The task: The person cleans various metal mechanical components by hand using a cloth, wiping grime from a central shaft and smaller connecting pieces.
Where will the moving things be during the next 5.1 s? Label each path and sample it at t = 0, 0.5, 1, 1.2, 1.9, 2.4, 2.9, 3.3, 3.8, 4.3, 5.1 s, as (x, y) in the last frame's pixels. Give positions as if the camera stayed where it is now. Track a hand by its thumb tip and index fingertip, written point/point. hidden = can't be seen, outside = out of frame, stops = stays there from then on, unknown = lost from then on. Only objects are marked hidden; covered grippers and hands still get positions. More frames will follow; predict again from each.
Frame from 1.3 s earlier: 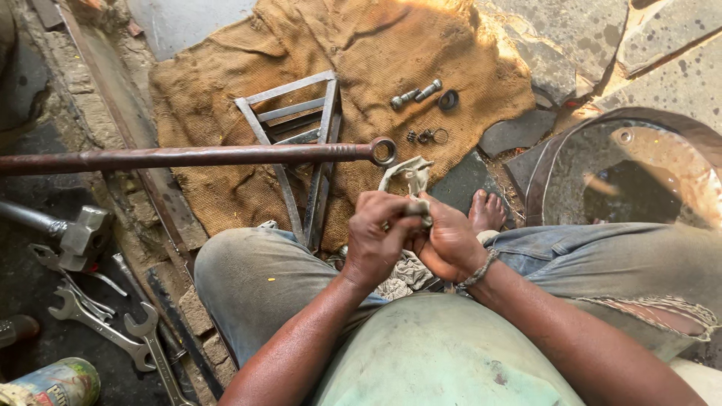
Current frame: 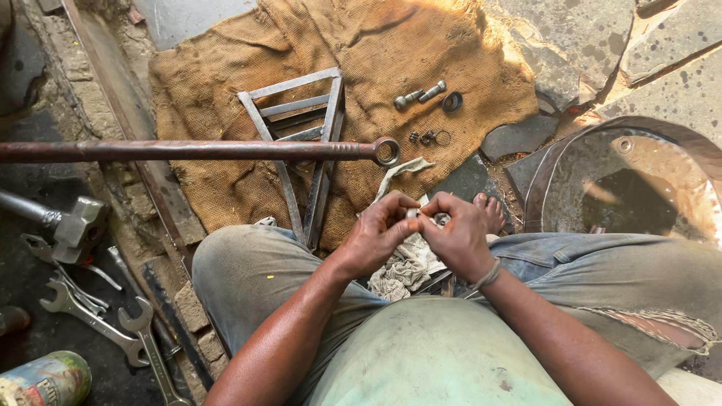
small grimy cloth rag: (435, 219) (427, 224) (444, 191) (450, 198) (474, 183) (442, 205) (449, 141) (439, 154) (441, 156) (433, 178) (428, 182)
round steel socket cup: (413, 213) (412, 208) (424, 167) (428, 164) (421, 143) (423, 178) (443, 123) (432, 114) stops
small metal coil spring: (430, 135) (430, 135) (430, 135) (430, 135) (430, 135) (430, 135) (430, 135) (430, 135) (430, 135) (421, 141) (404, 155)
left hand: (419, 224)/(416, 219) (412, 210)/(415, 218) (428, 209)/(426, 185) (425, 208)/(426, 184) (413, 185)/(425, 164) (421, 208)/(415, 202) (406, 220)/(403, 214) (410, 213)/(408, 208) (409, 222)/(406, 211) (409, 215)/(406, 211) (406, 185)/(395, 159)
right hand: (415, 217)/(421, 217) (418, 224)/(413, 215) (441, 188)/(442, 187) (428, 195)/(430, 197) (472, 160)/(470, 164) (422, 210)/(419, 189) (436, 143)/(445, 134) (432, 148)/(434, 147) (438, 153)/(439, 145) (428, 177)/(429, 178) (417, 170)/(414, 167)

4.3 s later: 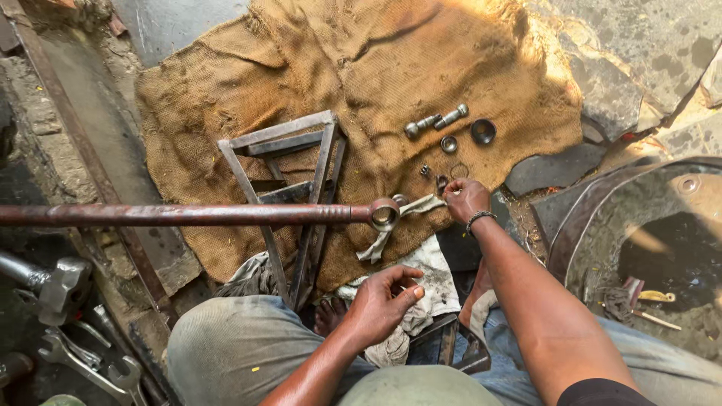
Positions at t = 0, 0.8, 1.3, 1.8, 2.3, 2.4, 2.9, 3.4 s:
small grimy cloth rag: (453, 194) (447, 230) (466, 290) (440, 310) (448, 320) (450, 307) (462, 291) (462, 298)
small metal coil spring: (441, 180) (417, 218) (427, 311) (429, 340) (436, 345) (438, 337) (445, 322) (437, 334)
left hand: (420, 290)/(418, 276) (417, 266)/(405, 229) (423, 277)/(427, 257) (432, 286)/(435, 290) (433, 282)/(432, 285) (433, 288)/(431, 288) (436, 283)/(438, 287) (441, 310)/(445, 287)
right hand: (447, 194)/(448, 193) (433, 214)/(430, 208) (472, 263)/(471, 262) (447, 311)/(443, 297) (450, 316)/(443, 307) (452, 309)/(446, 299) (445, 293)/(452, 286) (449, 296)/(453, 287)

